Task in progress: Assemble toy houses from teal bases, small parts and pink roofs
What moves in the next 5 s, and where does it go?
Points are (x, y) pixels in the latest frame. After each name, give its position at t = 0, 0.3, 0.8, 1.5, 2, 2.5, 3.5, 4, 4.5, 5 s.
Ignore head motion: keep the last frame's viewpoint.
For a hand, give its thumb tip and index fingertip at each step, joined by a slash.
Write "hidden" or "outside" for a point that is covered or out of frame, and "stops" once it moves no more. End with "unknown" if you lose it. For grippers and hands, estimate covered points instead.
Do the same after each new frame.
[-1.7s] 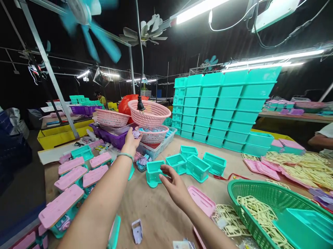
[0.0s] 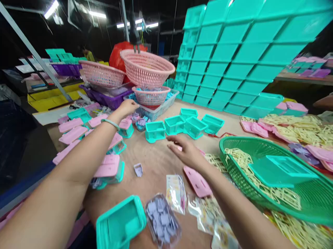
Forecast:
teal house base: (121, 223) (121, 223) (121, 223) (121, 223) (121, 223) (121, 223) (121, 223) (121, 223) (126, 209) (126, 235)
small lavender plastic part: (138, 169) (146, 175) (159, 187) hidden hidden hidden (158, 172) (158, 172) (158, 172) (161, 209)
clear bag of lavender parts: (162, 220) (162, 220) (162, 220) (183, 167) (168, 160) stops
pink roof: (198, 181) (198, 181) (198, 181) (197, 179) (185, 188) stops
cream plastic parts frame: (214, 163) (214, 163) (214, 163) (214, 163) (214, 163) (204, 165) (208, 163) (224, 240) (202, 239) hidden
left hand: (140, 107)/(139, 107) (147, 170)/(148, 159) (162, 206)/(159, 197) (181, 182)/(186, 166) (202, 166)/(200, 156) (196, 160)/(194, 154) (216, 174)/(215, 176) outside/(234, 242) outside/(106, 207) outside/(115, 231)
right hand: (169, 147)/(165, 141) (183, 161)/(179, 159) (206, 208)/(196, 198) (199, 207)/(194, 192) (242, 176)/(234, 164) (208, 171)/(205, 160) (241, 193)/(240, 184) (245, 234)/(237, 207) (197, 209)/(187, 195) (168, 223)/(166, 204)

